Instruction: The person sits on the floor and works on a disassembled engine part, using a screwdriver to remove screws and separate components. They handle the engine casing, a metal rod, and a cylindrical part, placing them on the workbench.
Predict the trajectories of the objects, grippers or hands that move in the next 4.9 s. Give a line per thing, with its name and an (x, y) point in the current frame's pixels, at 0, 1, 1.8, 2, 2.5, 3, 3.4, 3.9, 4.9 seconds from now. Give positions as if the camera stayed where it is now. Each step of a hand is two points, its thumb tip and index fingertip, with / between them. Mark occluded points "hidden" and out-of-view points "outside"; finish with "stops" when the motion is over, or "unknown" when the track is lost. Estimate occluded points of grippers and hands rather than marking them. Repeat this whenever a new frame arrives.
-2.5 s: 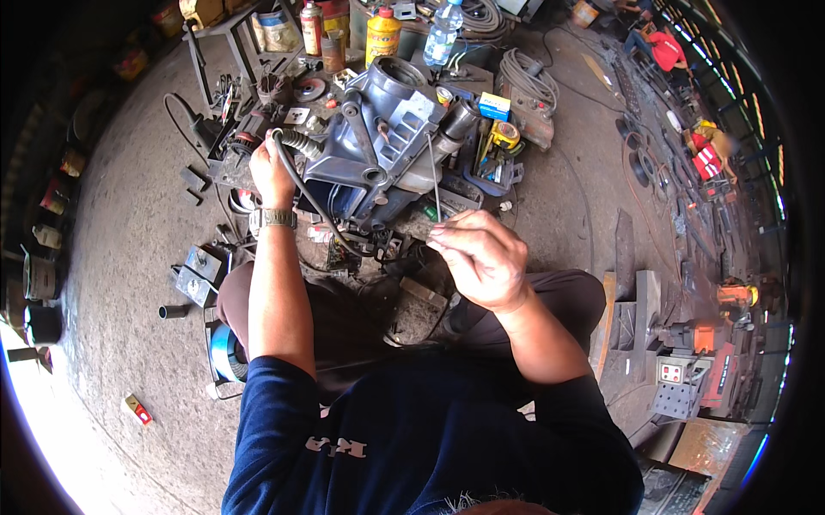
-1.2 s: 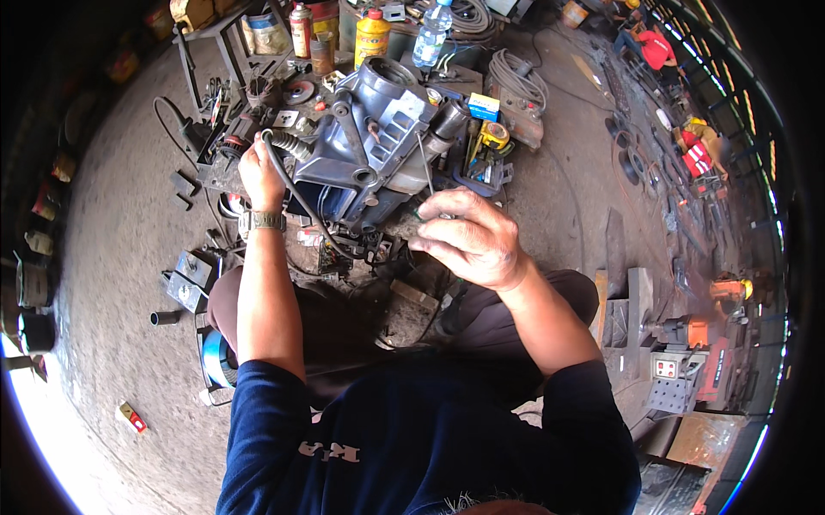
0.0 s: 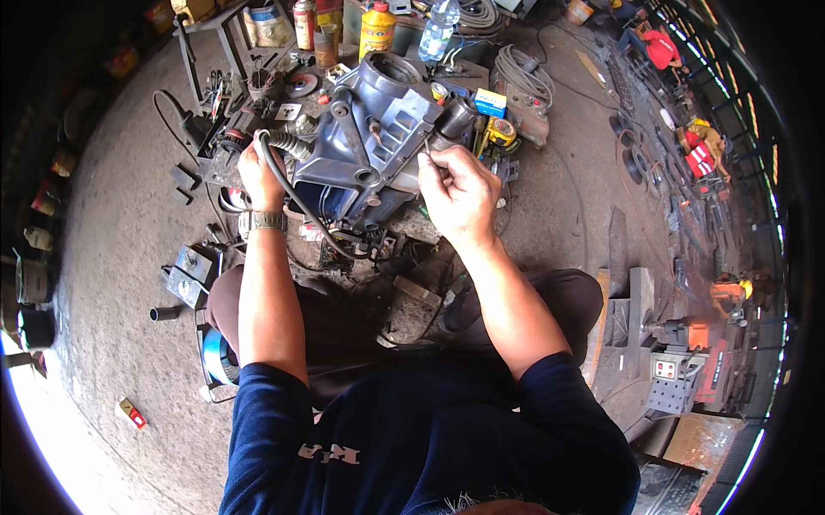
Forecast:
grey metal engine casing: (374, 133) (380, 132) (391, 131) (392, 131) (395, 127) (389, 130) (313, 154) (268, 200) (250, 204)
long steel hex key: (429, 152) (429, 142) (437, 138) (437, 139) (442, 127) (456, 141) (465, 97) hidden hidden
left hand: (263, 133)/(270, 148) (264, 131)/(272, 146) (265, 128)/(275, 145) (267, 126)/(279, 142) (271, 123)/(283, 139) (266, 134)/(269, 143) (230, 162)/(224, 153) (218, 211)/(200, 199) (217, 214)/(201, 204)
right hand: (423, 160)/(433, 161) (422, 151)/(431, 153) (443, 147)/(446, 143) (445, 148)/(444, 143) (459, 152)/(458, 147) (467, 146)/(472, 143) (470, 98)/(465, 96) (452, 101)/(451, 102) (455, 90)/(451, 99)

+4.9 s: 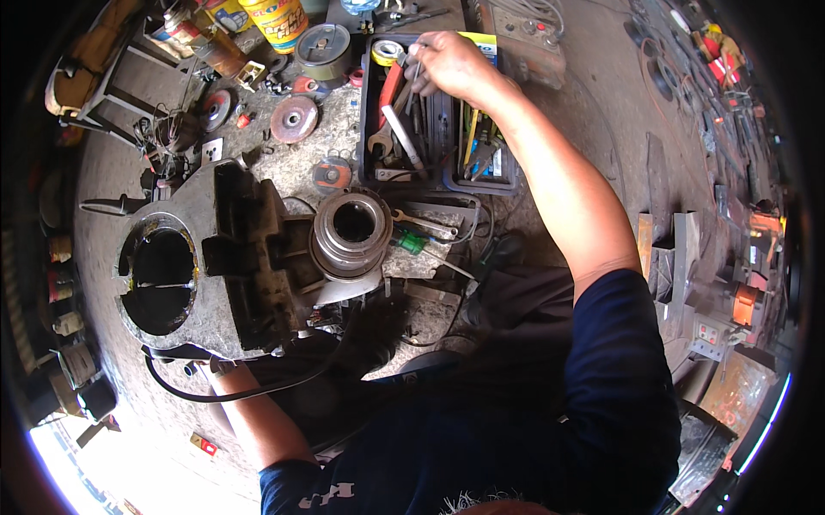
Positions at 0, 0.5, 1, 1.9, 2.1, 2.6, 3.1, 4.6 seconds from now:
grey metal engine casing: (219, 268) (218, 267) (214, 264) (206, 253) (205, 255) (214, 265) (251, 220) (265, 209)
silver metal rod: (404, 139) (397, 165) (397, 165) (386, 171) (380, 161) (371, 80) stops
left hand: (191, 299)/(173, 292) (191, 302)/(173, 295) (188, 300)/(171, 294) (186, 296)/(171, 289) (185, 295)/(171, 288) (186, 295)/(173, 289) (185, 273)/(175, 267) (187, 264)/(169, 252)
right hand: (409, 47)/(409, 60) (393, 68)/(393, 77) (401, 59)/(403, 61) (412, 154)/(399, 136) (414, 155)/(400, 147) (413, 67)/(416, 55) (410, 99)/(410, 105) (426, 161)/(416, 152)

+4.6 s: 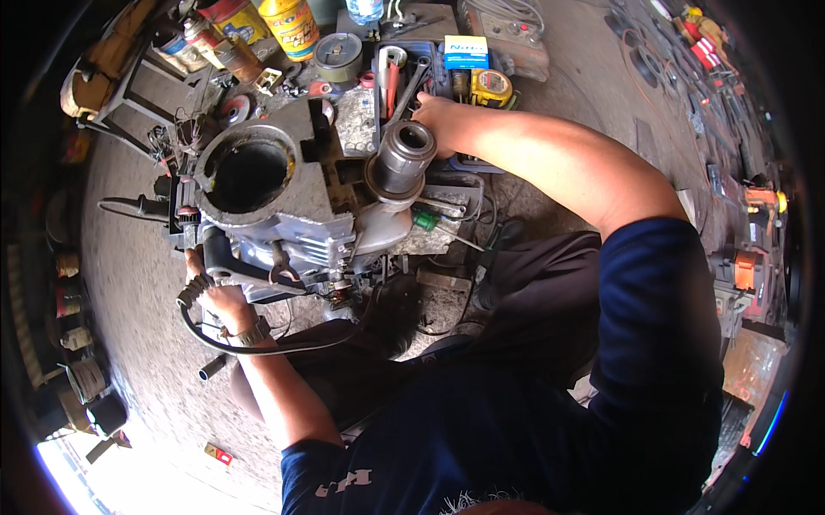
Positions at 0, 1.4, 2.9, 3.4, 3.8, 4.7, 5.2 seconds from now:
grey metal engine casing: (286, 200) (308, 186) (288, 202) (332, 195) (335, 189) (309, 185) (257, 211)
left hand: (211, 252)/(193, 241) (195, 250)/(216, 244) (210, 258)/(195, 247) (199, 242)/(233, 248) (205, 241)/(235, 248) (196, 248)/(218, 243) (202, 264)/(189, 253)
right hand: (433, 150)/(423, 144) (407, 141)/(394, 140) (435, 160)/(424, 152) (425, 158)/(417, 154) (422, 156)/(416, 153) (408, 131)/(404, 130) (403, 67)/(400, 71)

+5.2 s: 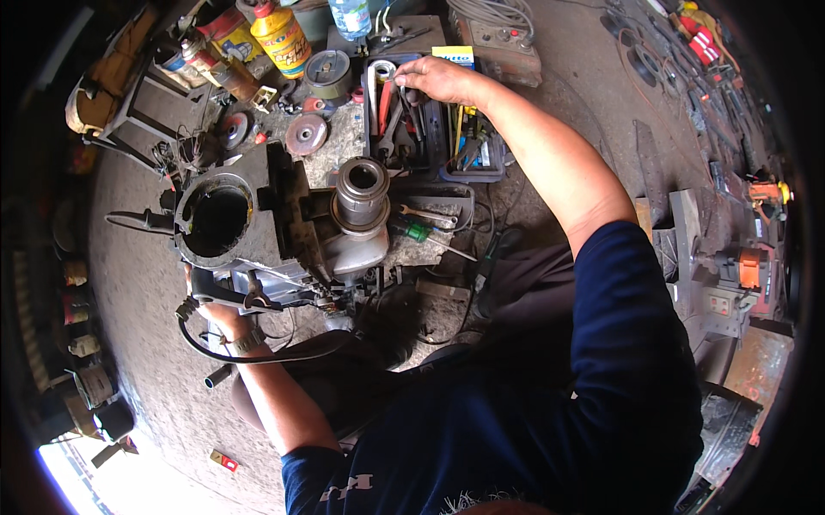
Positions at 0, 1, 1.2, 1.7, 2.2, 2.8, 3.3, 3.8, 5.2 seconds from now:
grey metal engine casing: (258, 225) (314, 183) (310, 177) (310, 178) (309, 181) (313, 179) stops
thin steel hex key: hidden (468, 125) (396, 248) (347, 236) (347, 232) (343, 233) (332, 203) (317, 260) (354, 302)
left hand: (205, 276)/(193, 266) (210, 244)/(206, 230) (208, 240)/(213, 231) (201, 235)/(224, 231) (206, 237)/(215, 231) (201, 235)/(222, 238) stops
right hand: (391, 81)/(389, 85) (450, 86)/(442, 87) (399, 238)/(400, 232) (356, 250)/(357, 245) (353, 244)/(355, 238) (365, 247)/(360, 238) (304, 178)/(311, 116) (322, 290)/(311, 283) (357, 298)/(350, 316)

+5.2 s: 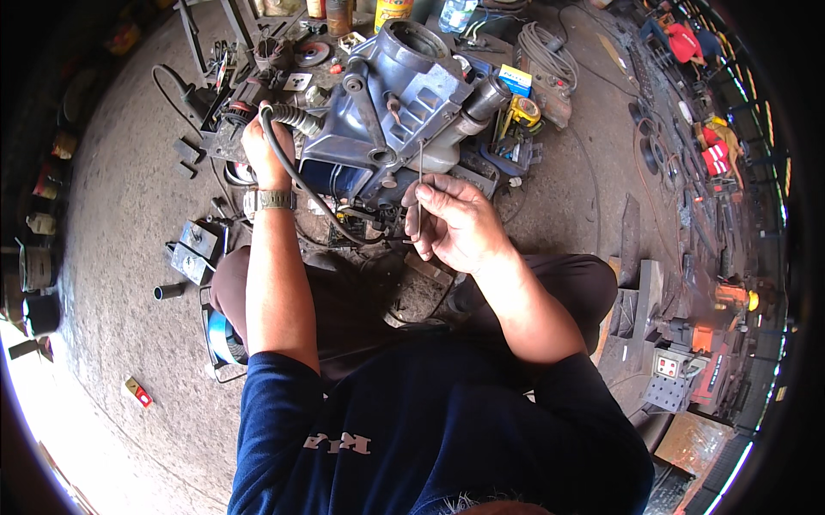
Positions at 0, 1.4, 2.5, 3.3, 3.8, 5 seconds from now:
grey metal engine casing: (389, 107) (388, 108) (388, 107) (393, 104) (398, 104) (303, 137)
thin steel hex key: (420, 187) (451, 157) (453, 162) (470, 136) (415, 141) hidden
left hand: (268, 105)/(275, 121) (267, 105)/(276, 121) (265, 108)/(277, 120) (270, 106)/(278, 120) (271, 107)/(279, 117) (232, 159)/(221, 142)
right hand: (424, 184)/(410, 199) (467, 150)/(466, 153) (466, 153)/(459, 153) (452, 134)/(459, 139) (416, 142)/(419, 130) (462, 107)/(462, 109)

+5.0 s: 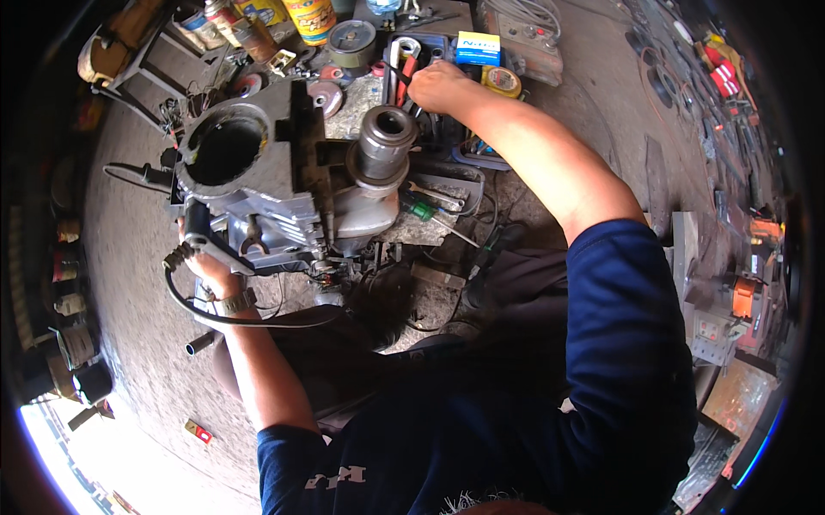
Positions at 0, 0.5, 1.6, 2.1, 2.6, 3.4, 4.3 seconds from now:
grey metal engine casing: (268, 180) (315, 160) (334, 135) (341, 130) stops
steel hex key: (398, 73) hidden (369, 202) (372, 204) (373, 247) (370, 218) (357, 227)
left hand: (206, 228)/(190, 215) (204, 209)/(204, 194) (204, 182)/(225, 188) (209, 181)/(228, 183) stops
right hand: (429, 97)/(431, 97) (444, 75)/(436, 66) (369, 218)/(368, 208) (384, 213)/(378, 205) (387, 223)/(390, 212) (370, 229)/(374, 222) (377, 229)/(376, 221)

